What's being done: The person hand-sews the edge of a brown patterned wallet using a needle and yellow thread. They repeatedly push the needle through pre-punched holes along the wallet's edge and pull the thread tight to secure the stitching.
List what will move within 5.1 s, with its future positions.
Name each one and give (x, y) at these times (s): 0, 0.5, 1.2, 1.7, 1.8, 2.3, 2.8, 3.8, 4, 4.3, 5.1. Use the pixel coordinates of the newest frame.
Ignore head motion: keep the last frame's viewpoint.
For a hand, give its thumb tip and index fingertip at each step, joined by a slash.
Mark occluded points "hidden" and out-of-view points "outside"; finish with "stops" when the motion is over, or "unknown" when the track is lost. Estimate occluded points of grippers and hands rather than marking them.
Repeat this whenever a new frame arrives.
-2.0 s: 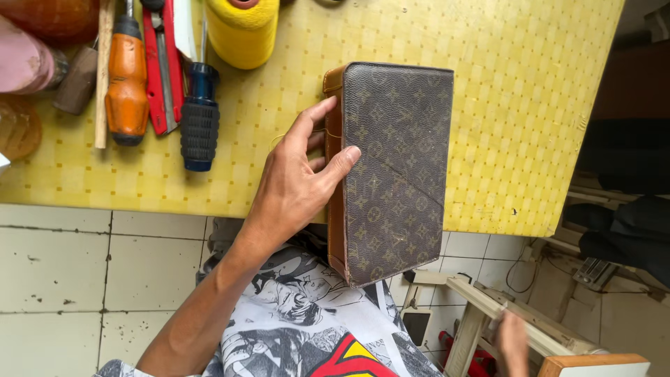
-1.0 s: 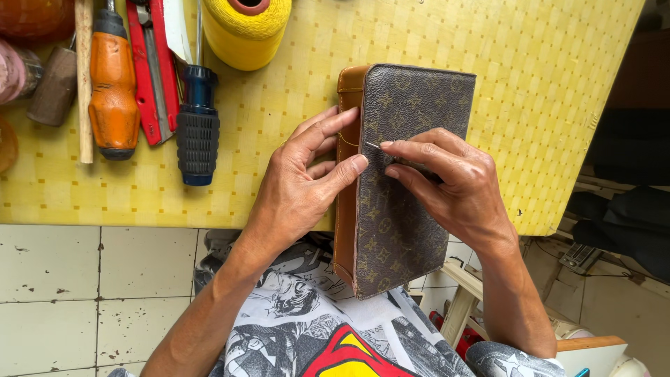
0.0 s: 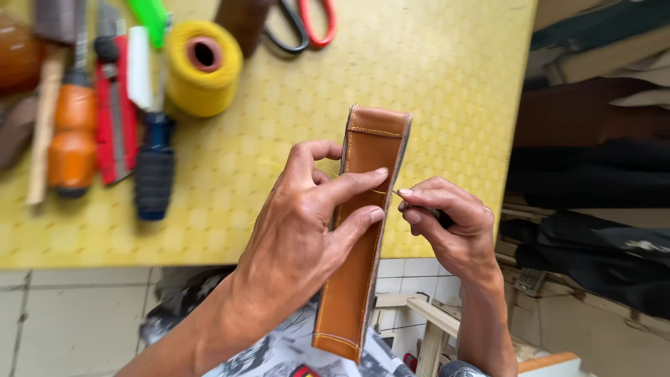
brown patterned wallet: (362, 232) (420, 251) (414, 247) (402, 242) (401, 242) (399, 244) (425, 256) (359, 246) (351, 243) stops
sewing awl needle with dark handle: (421, 207) (481, 222) (477, 212) (462, 201) (460, 200) (458, 202) (482, 219) (391, 222) (358, 218) (351, 225) (336, 222)
yellow thread: (378, 193) (378, 193) (440, 193) (297, 188) (296, 186) (301, 187) (452, 199) (330, 216) (312, 219) (319, 225) (310, 222)
left hand: (376, 212)/(382, 170) (462, 223)/(467, 185) (449, 212)/(456, 188) (428, 204)/(436, 191) (427, 203)/(435, 190) (430, 206)/(434, 197) (454, 217)/(454, 205) (354, 231)/(357, 221) (298, 236)/(293, 230) (292, 230)/(294, 235) (308, 220)/(314, 216)
right hand: (407, 213)/(401, 197) (472, 225)/(470, 215) (456, 213)/(459, 209) (441, 205)/(448, 202) (440, 207)/(445, 201) (440, 208)/(442, 205) (464, 220)/(469, 219) (373, 236)/(377, 220) (338, 225)/(347, 215) (334, 227)/(340, 222) (326, 221)/(336, 211)

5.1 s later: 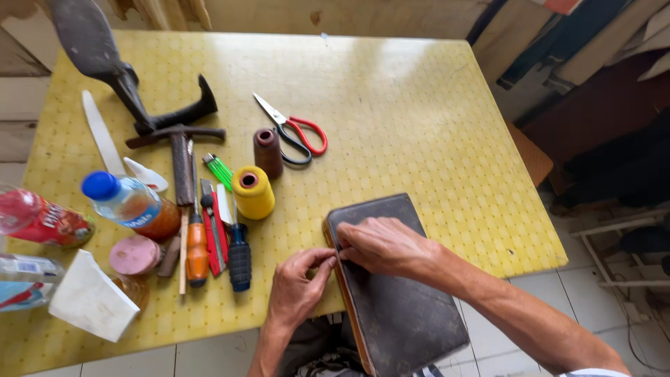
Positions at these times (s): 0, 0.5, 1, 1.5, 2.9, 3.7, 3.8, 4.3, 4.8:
sewing awl needle with dark handle: (354, 252) (354, 251) (359, 251) (380, 239) (366, 259) (487, 249) (525, 248) (491, 262) (371, 257)
yellow thread: (333, 260) (335, 270) (333, 274) (352, 255) (337, 258) (348, 257) (349, 257) (360, 259) (361, 254)
left hand: (335, 258)/(338, 254) (334, 268)/(336, 257) (332, 266)/(337, 261) (328, 263)/(339, 258) (324, 262)/(329, 257) (318, 262)/(325, 263) (318, 263)/(324, 264) (325, 265)/(332, 270) (328, 256)/(332, 261)
right hand: (346, 254)/(352, 245) (346, 261)/(352, 250) (351, 257)/(362, 245) (367, 241)/(371, 240) (362, 260)/(364, 259) (488, 232)/(486, 228) (504, 232)/(501, 227) (456, 256)/(467, 243) (365, 255)/(371, 252)

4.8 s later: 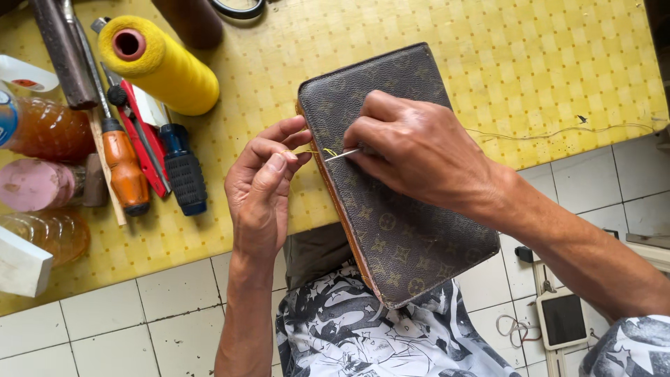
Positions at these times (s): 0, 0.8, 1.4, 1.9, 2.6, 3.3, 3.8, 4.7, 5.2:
brown patterned wallet: (396, 174) (396, 174) (396, 174) (396, 174) (399, 181) (402, 179) (395, 183) (442, 196) (441, 197)
sewing awl needle with dark handle: (356, 152) (369, 117) (368, 124) (477, 105) (414, 127) (355, 142) (358, 150) (545, 152) (540, 138)
yellow thread: (317, 153) (313, 153) (311, 139) (444, 152) stops
left hand: (282, 159)/(292, 165) (311, 158)/(307, 146) (309, 148)/(297, 171) (291, 198)/(278, 180) (316, 171)/(302, 126) (321, 168)/(314, 127) (316, 174)/(307, 131) (476, 178)/(480, 118) (449, 176)/(458, 143)
right hand: (346, 150)/(355, 144) (343, 128)/(354, 116) (342, 116)/(343, 113) (440, 123)/(443, 84) (435, 148)/(414, 116) (369, 152)/(341, 136) (369, 164)/(345, 144) (521, 163)/(520, 146) (505, 155)/(509, 142)

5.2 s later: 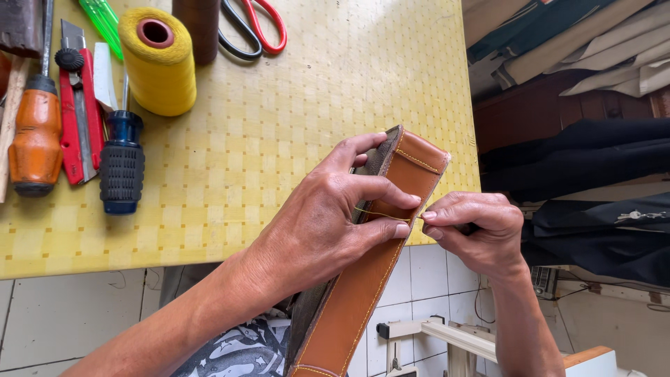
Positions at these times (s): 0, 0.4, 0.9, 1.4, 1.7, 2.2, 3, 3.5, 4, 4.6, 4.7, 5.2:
brown patterned wallet: (366, 254) (363, 254) (370, 258) (390, 261) (390, 263) (389, 272) (378, 277) (338, 277) (318, 248) stops
sewing awl needle with dark handle: (446, 223) (438, 220) (440, 223) (457, 225) (455, 226) (456, 237) (443, 260) (377, 245) (307, 202) (303, 197) stops
yellow thread: (382, 215) (382, 215) (382, 215) (382, 215) (382, 215) (382, 215) (382, 215) (321, 244) (266, 207) (278, 195) (279, 196) (269, 202)
left hand: (406, 231)/(416, 209) (401, 233)/(412, 212) (408, 235)/(416, 211) (428, 249)/(433, 213) (429, 250)/(434, 214) (427, 258)/(433, 222) (417, 268)/(425, 238) (344, 253)/(346, 234) (253, 220)/(245, 214) (270, 194)/(273, 186) (273, 194)/(275, 189) (267, 199)/(271, 196)
right hand: (424, 229)/(429, 221) (419, 228)/(422, 219) (423, 232)/(425, 223) (440, 232)/(441, 223) (439, 233)/(440, 224) (442, 240)/(434, 232) (428, 269)/(438, 246) (362, 257)/(359, 248) (299, 209)/(304, 203) (294, 202)/(312, 195) (289, 203)/(313, 195) (280, 194)/(312, 197)

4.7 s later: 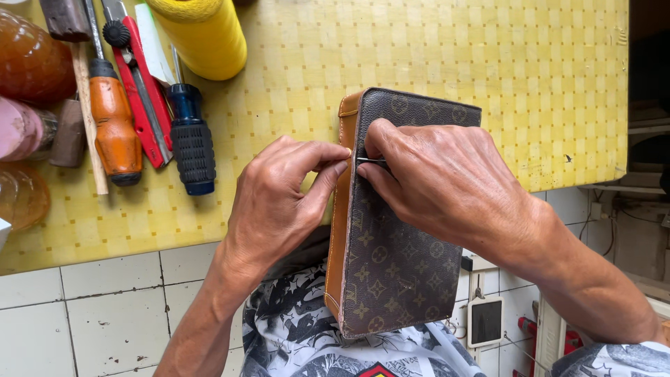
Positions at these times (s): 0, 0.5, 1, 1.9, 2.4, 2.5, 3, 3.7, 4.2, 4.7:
sewing awl needle with dark handle: (379, 161) (377, 161) (429, 136) (387, 160) (377, 149) (396, 143) (402, 144) (420, 170) (394, 173) (391, 173)
yellow thread: (353, 158) (343, 164) (358, 155) (358, 155) (356, 146) (363, 145) (370, 149) (374, 160) stops
left hand: (346, 164)/(348, 157) (339, 169)/(344, 164) (337, 161)/(348, 155) (343, 161)/(349, 156) (342, 160)/(348, 155) (340, 159)/(347, 155) (336, 159)/(345, 150) stops
right hand: (365, 169)/(393, 156) (353, 159)/(393, 158) (433, 117)/(425, 136) (397, 163)/(401, 165) (385, 152)/(389, 154) (397, 143)/(391, 146) (410, 145)/(402, 149) (422, 177)/(428, 171) (400, 178)/(402, 173) (394, 179)/(397, 173)

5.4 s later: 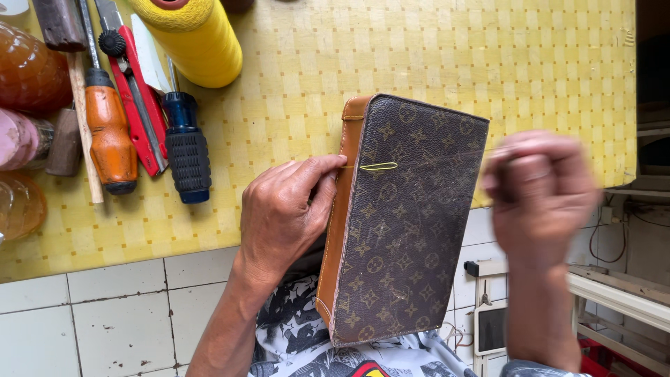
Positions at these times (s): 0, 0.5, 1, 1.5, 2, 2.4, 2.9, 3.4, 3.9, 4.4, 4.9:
sewing awl needle with dark handle: (505, 180) (451, 180) (398, 179) (414, 175) (423, 167) (421, 165) (424, 170) (611, 253) (618, 211) (384, 165) (382, 168)
yellow thread: (373, 167) (372, 175) (362, 171) (366, 170) (341, 163) (339, 161) (333, 161) (338, 166) stops
left hand: (332, 169)/(341, 163) (335, 173)/(343, 166) (338, 169)/(344, 164) (318, 177)/(331, 178) (317, 169)/(321, 153) (337, 157)/(328, 177) (327, 165)/(326, 174) (394, 222)/(346, 160) (367, 195)/(363, 142) (359, 188)/(356, 136) (351, 189)/(355, 141)
right hand: (529, 157)/(525, 155) (591, 158)/(591, 158) (390, 183)/(404, 175) (409, 179)/(410, 168) (396, 151)/(398, 148) (395, 151)/(395, 151) (397, 155)/(394, 150) (597, 240)/(602, 229) (604, 225)/(608, 203) (399, 187)/(379, 161) (403, 190)/(376, 164)

